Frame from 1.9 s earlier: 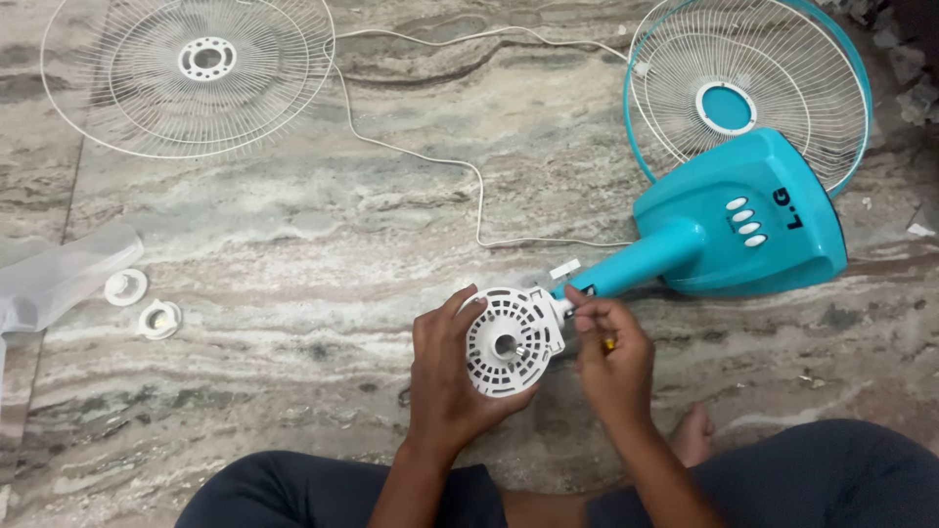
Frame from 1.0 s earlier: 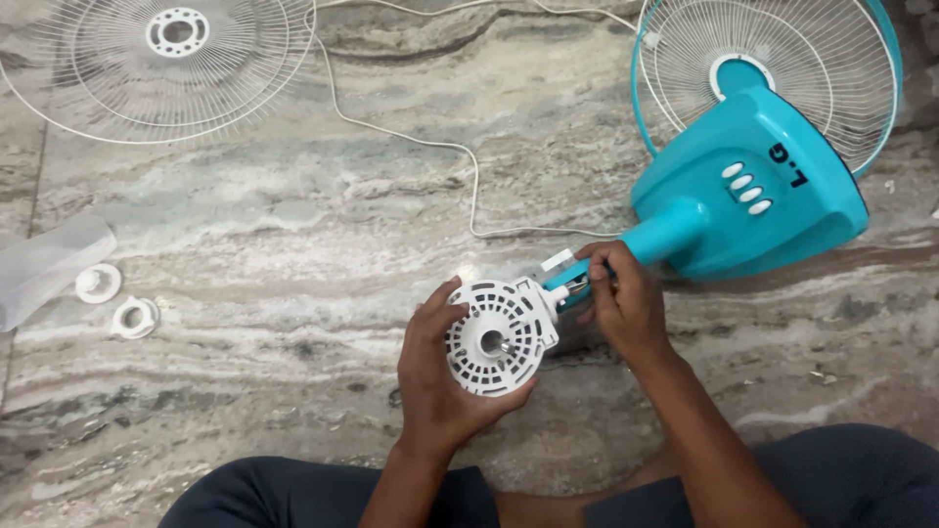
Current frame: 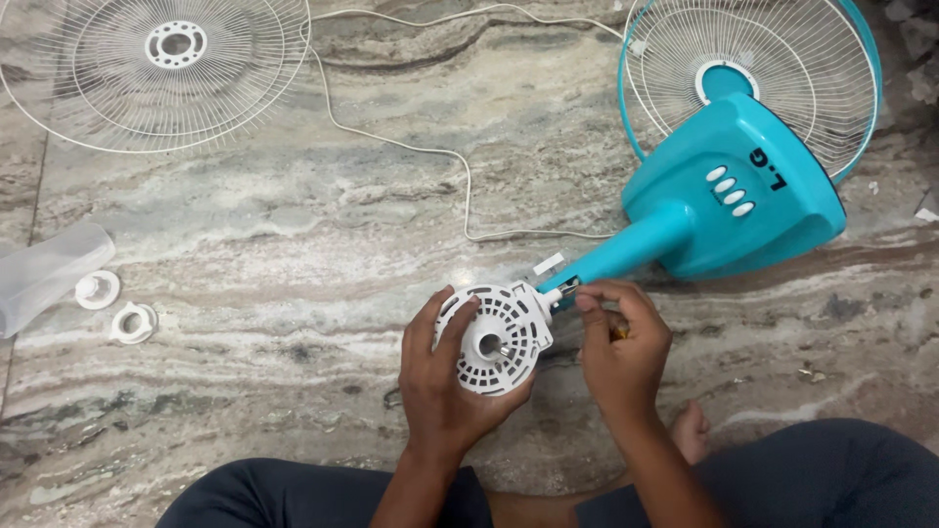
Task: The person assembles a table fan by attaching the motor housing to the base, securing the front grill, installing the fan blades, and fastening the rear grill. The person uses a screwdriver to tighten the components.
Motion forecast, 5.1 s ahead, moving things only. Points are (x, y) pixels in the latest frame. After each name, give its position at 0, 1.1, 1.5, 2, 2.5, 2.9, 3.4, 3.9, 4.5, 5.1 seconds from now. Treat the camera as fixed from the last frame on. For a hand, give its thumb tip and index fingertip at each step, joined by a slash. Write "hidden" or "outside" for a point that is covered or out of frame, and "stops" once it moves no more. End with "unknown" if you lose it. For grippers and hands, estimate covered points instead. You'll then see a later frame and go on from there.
teal table fan body with white motor housing: (669, 229) (667, 234) (662, 236) (656, 237) (656, 237) (657, 234) (664, 232) (673, 242) (675, 255) (674, 257)
yellow-handled screwdriver: (619, 331) (565, 374) hidden hidden hidden hidden (579, 325) (616, 313) (557, 305) (548, 309)
left hand: (524, 367)/(474, 301) (526, 374)/(480, 310) (526, 375)/(480, 311) (522, 375)/(481, 311) (523, 376)/(480, 312) (520, 370)/(481, 310) (525, 376)/(488, 324) (524, 381)/(489, 322) (519, 382)/(495, 317) (516, 383)/(492, 318)
right hand: (583, 298)/(585, 293) (517, 348)/(524, 333) (516, 346)/(518, 331) (520, 338)/(527, 328) (522, 336)/(517, 330) (520, 339)/(527, 333) (520, 341)/(552, 323) (599, 319)/(613, 283) (555, 309)/(553, 285) (531, 318)/(536, 302)

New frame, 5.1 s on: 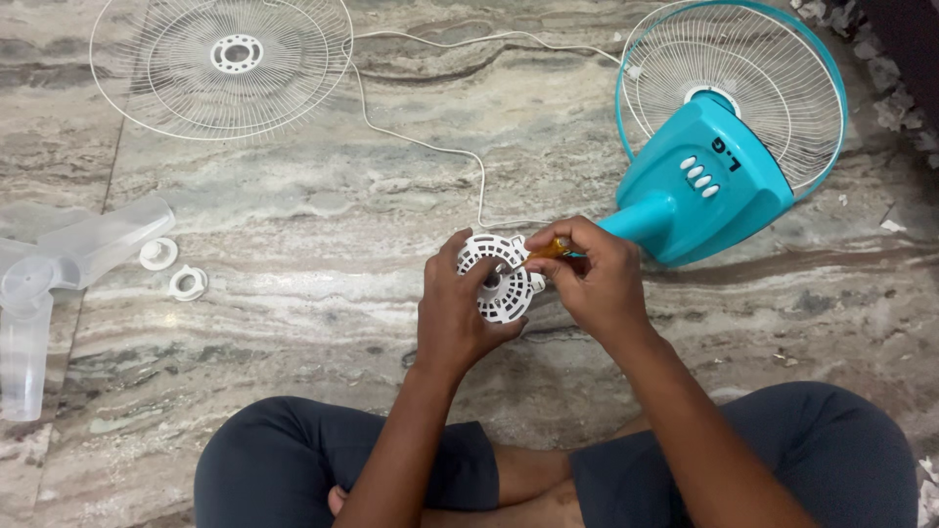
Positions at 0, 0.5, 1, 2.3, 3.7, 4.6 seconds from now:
yellow-handled screwdriver: (547, 251) (552, 254) (562, 252) (545, 258) (532, 265) (534, 257)
right hand: (532, 259)/(537, 244) (542, 255)/(544, 242) (554, 253)/(556, 239) (528, 263)/(539, 247) (545, 260)/(540, 254) (512, 267)/(526, 235)

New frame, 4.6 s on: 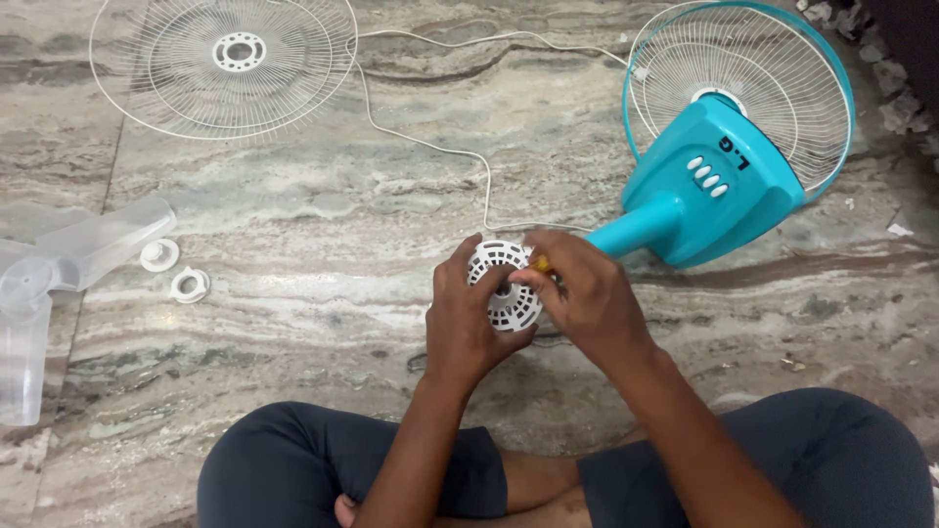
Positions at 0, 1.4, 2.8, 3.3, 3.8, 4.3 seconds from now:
yellow-handled screwdriver: (540, 265) (539, 265) (536, 265) (523, 275) (523, 271) (528, 270)
left hand: (528, 328)/(514, 270) (528, 332)/(510, 279) (524, 330)/(507, 274) (522, 331)/(505, 278) (524, 332)/(482, 240) (529, 334)/(470, 242)
right hand: (517, 275)/(532, 242) (527, 276)/(522, 221) (522, 271)/(533, 251) (528, 270)/(527, 240) (547, 264)/(523, 239) (556, 273)/(525, 240)

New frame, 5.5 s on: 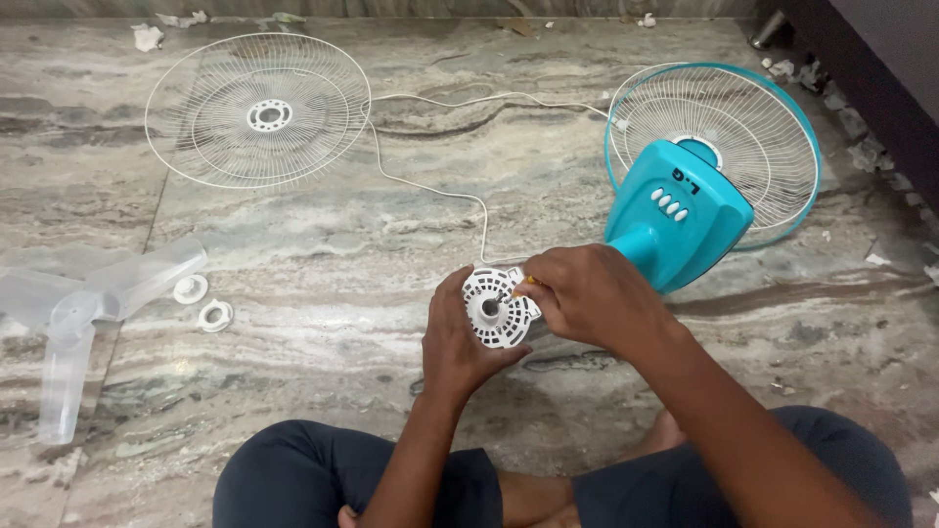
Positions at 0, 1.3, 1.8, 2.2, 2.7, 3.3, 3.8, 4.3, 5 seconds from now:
right hand: (522, 290)/(535, 287) (511, 288)/(497, 261) (511, 280)/(513, 262) (508, 287)/(496, 252) (498, 288)/(525, 271) (518, 286)/(505, 276) (535, 280)/(517, 275) (532, 279)/(517, 275) (502, 280)/(517, 241)

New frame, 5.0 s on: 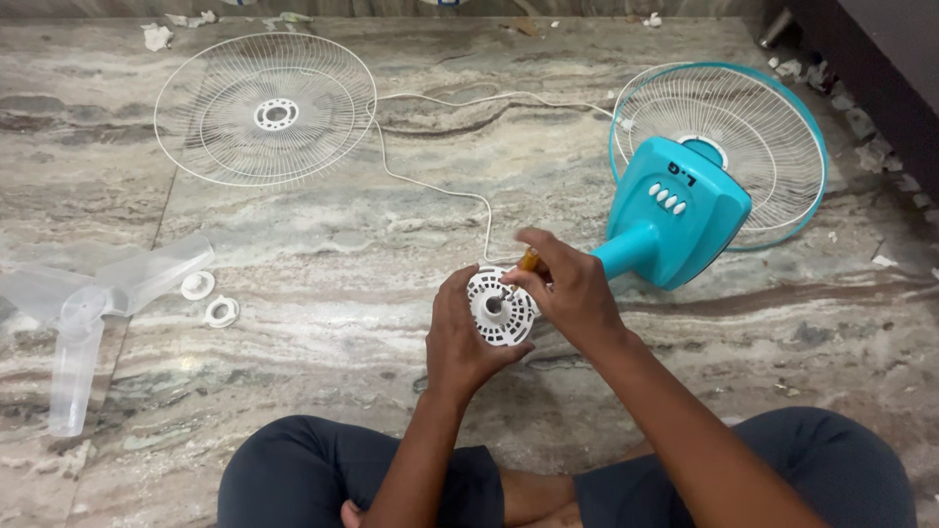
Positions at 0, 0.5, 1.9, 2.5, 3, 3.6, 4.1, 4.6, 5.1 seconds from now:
teal table fan body with white motor housing: (638, 245) (637, 245) (636, 248) (638, 246) (642, 254) (643, 252) (651, 248) (651, 251) (652, 260)
yellow-handled screwdriver: (527, 263) (523, 281) (527, 268) (525, 267) (585, 266) (546, 304) (554, 267) stops
left hand: (529, 349)/(472, 267) (528, 347)/(471, 267) (525, 346)/(474, 268) (523, 344)/(475, 274) (522, 347)/(468, 271) (518, 346)/(456, 271) (517, 356)/(458, 280) (518, 348)/(461, 274) (513, 351)/(464, 274)
right hand: (506, 278)/(521, 239) (539, 273)/(516, 254) (529, 272)/(513, 232) (517, 268)/(521, 262) (569, 260)/(569, 257) (511, 335)/(522, 269) (524, 266)/(526, 265) (520, 264)/(524, 267) (515, 272)/(519, 281)

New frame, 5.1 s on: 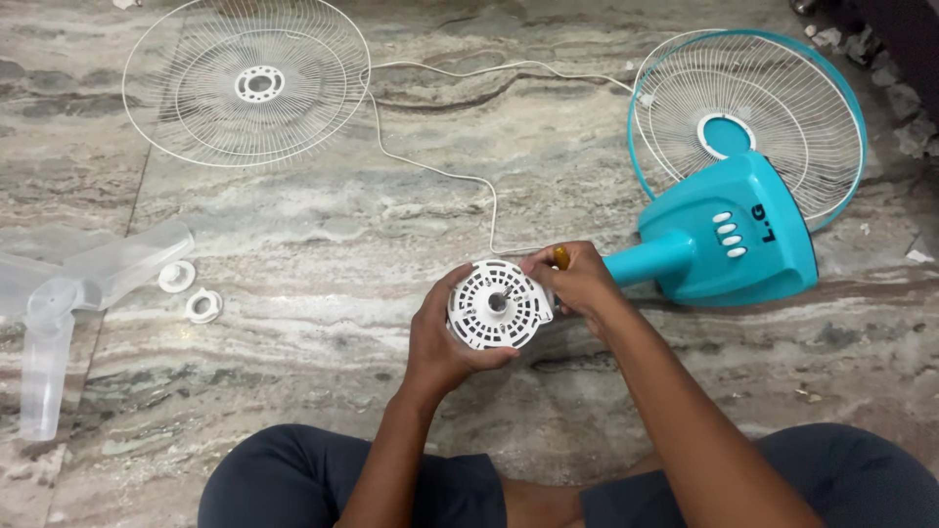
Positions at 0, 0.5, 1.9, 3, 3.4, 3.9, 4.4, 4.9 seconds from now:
yellow-handled screwdriver: (560, 258) (564, 264) (571, 338) (567, 349) (565, 353) (565, 353) hidden hidden
white wire fan grill: (258, 84) (258, 84) (258, 84) (258, 84) (258, 84) (258, 84) (258, 84) (298, 142)
left hand: (520, 355)/(467, 268) (514, 350)/(464, 262) (486, 355)/(448, 283) (416, 312)/(408, 302) (413, 311)/(405, 300) (377, 271)/(364, 257) (340, 204)/(321, 154) (313, 176)/(300, 168)
right hand: (522, 265)/(526, 274) (523, 281)/(525, 266) (571, 344)/(569, 329) (564, 349)/(559, 333) (578, 334)/(580, 318) (582, 317)/(597, 298) (584, 323)/(601, 306) (581, 330)/(597, 316)

